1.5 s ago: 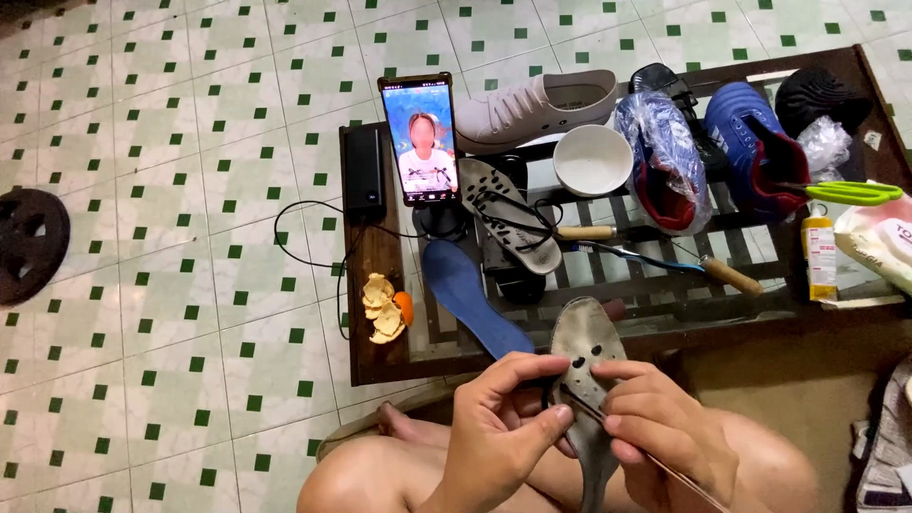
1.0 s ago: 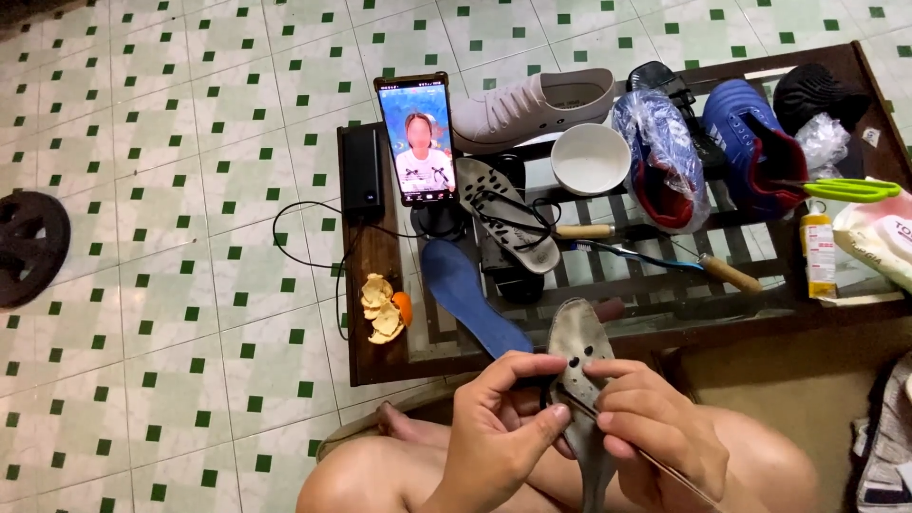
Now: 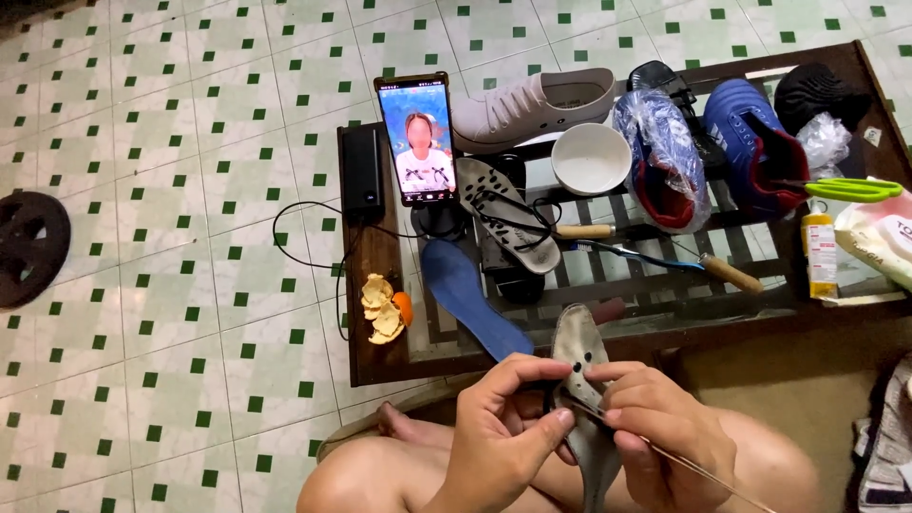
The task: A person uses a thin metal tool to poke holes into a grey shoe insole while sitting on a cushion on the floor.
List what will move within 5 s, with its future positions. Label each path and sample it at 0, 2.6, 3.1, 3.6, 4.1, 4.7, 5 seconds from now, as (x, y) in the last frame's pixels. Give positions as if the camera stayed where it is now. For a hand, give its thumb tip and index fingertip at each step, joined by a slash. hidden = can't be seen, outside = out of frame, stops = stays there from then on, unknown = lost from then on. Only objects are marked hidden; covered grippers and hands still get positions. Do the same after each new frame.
grey perforated insole with black strap: (584, 390) (604, 380) (601, 377) (603, 379) (590, 370) (556, 338) (560, 338)
thin metal tool: (667, 455) hidden hidden hidden (674, 426) (622, 425) (629, 425)
left hand: (574, 413)/(573, 376) (578, 397)/(575, 360) (578, 397)/(577, 356) (577, 403)/(579, 356) (568, 399)/(560, 343) (546, 382)/(525, 338) (550, 382)/(532, 341)

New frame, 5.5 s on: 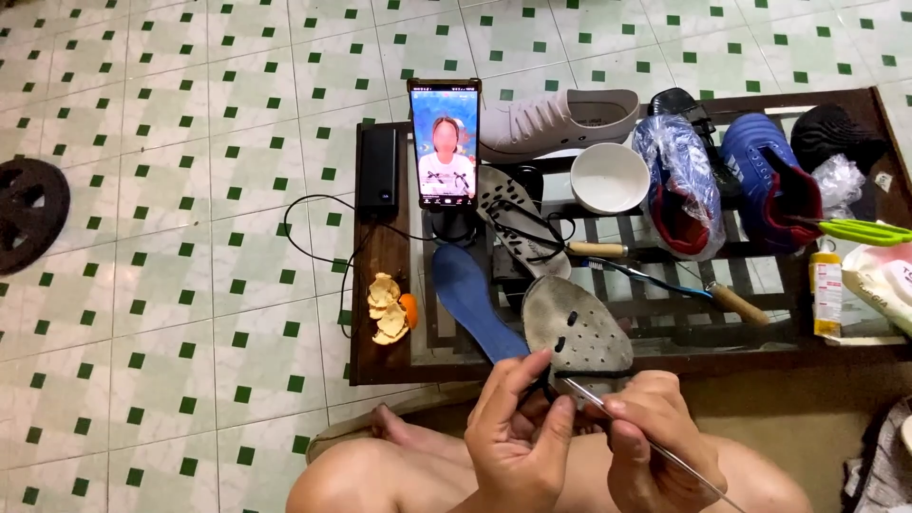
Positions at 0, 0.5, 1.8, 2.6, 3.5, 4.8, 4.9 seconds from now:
thin metal tool: (644, 437) (635, 438) (669, 472) (675, 472) (663, 477) stops
right hand: (625, 427)/(611, 403) (604, 415)/(598, 403) (632, 444)/(612, 420) (643, 449)/(624, 419) (623, 438)/(607, 419) (630, 444)/(611, 421) (641, 454)/(622, 426)

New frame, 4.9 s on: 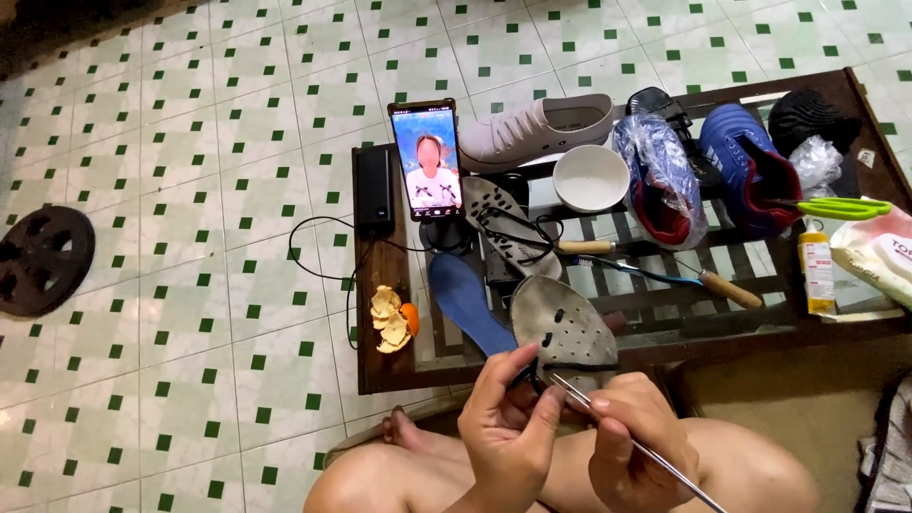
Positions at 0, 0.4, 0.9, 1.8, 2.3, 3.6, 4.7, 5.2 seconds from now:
grey perforated insole with black strap: (567, 346) (568, 347) (567, 349) (566, 378) (560, 372) (569, 373) (582, 387) (586, 386)
thin metal tool: (637, 445) (644, 438) (634, 442) (643, 392) (636, 382) (638, 412) (668, 431) (661, 429)
left hand: (556, 387)/(538, 350) (560, 387)/(544, 351) (557, 393)/(543, 356) (555, 408)/(558, 357) (553, 403)/(556, 353) (559, 404)/(561, 353) (567, 410)/(569, 360) (573, 416)/(569, 357)
right hand: (611, 425)/(597, 403) (615, 418)/(599, 393) (602, 414)/(587, 398) (615, 398)/(591, 384) (608, 382)/(590, 379) (602, 404)/(585, 394) (615, 409)/(597, 406) (605, 408)/(594, 414)

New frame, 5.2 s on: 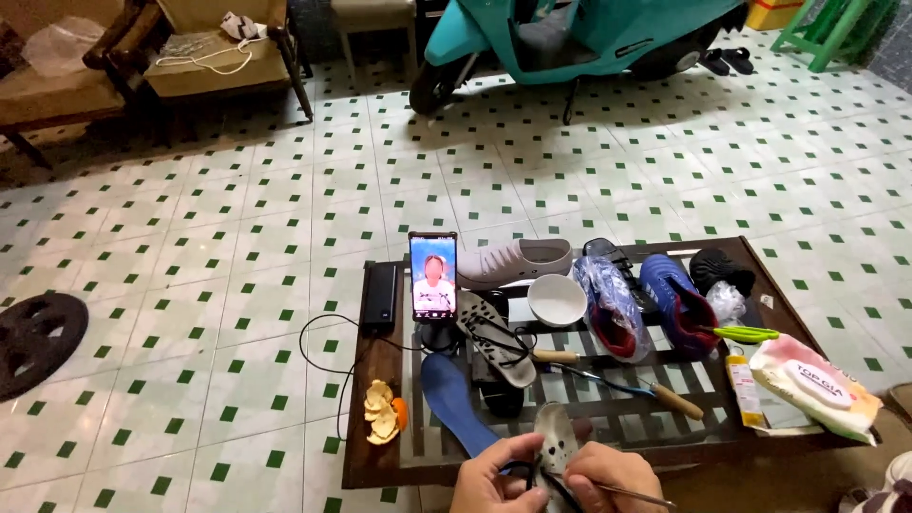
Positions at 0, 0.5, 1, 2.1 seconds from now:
grey perforated insole with black strap: (557, 459) (556, 479) (556, 457) (545, 451)
left hand: (547, 488)/(544, 439) (544, 498)/(547, 449) (547, 475)/(540, 426) (540, 471)/(537, 424)
right hand: (571, 470)/(564, 482) (572, 494)/(565, 489) (595, 469)/(578, 466) (567, 468)/(561, 462)

